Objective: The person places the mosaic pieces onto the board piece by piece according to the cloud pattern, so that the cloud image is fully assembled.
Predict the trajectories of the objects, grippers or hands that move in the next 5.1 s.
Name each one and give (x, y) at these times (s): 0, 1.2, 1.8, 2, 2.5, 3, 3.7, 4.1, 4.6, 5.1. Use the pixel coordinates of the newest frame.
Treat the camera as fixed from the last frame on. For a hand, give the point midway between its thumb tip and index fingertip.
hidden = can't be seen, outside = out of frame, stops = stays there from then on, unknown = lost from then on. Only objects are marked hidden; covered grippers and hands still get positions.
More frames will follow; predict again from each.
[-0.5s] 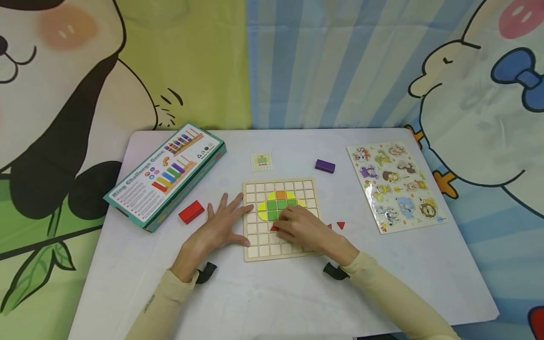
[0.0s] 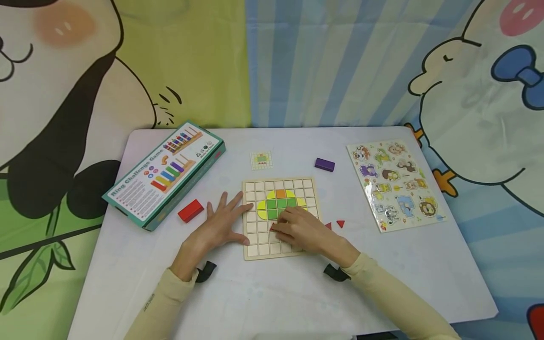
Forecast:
red triangle mosaic piece: (341, 223) (341, 222) (335, 216) (315, 215) (287, 224) stops
right hand: (273, 233) (341, 225) (334, 220) (315, 218) (284, 227) (285, 227) (281, 229) (281, 228) (304, 218) (331, 224)

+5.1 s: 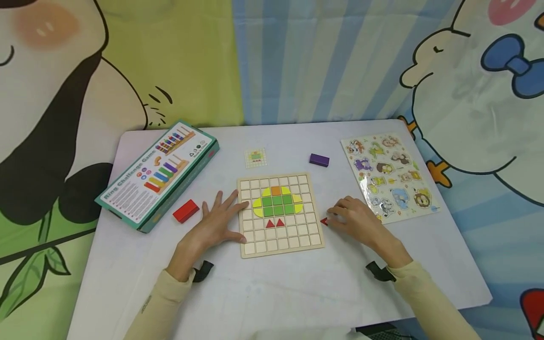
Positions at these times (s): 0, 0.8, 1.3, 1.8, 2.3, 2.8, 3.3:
red triangle mosaic piece: (324, 221) (325, 219) (298, 213) (291, 221) stops
right hand: (327, 219) (324, 220) (297, 216) (288, 223) stops

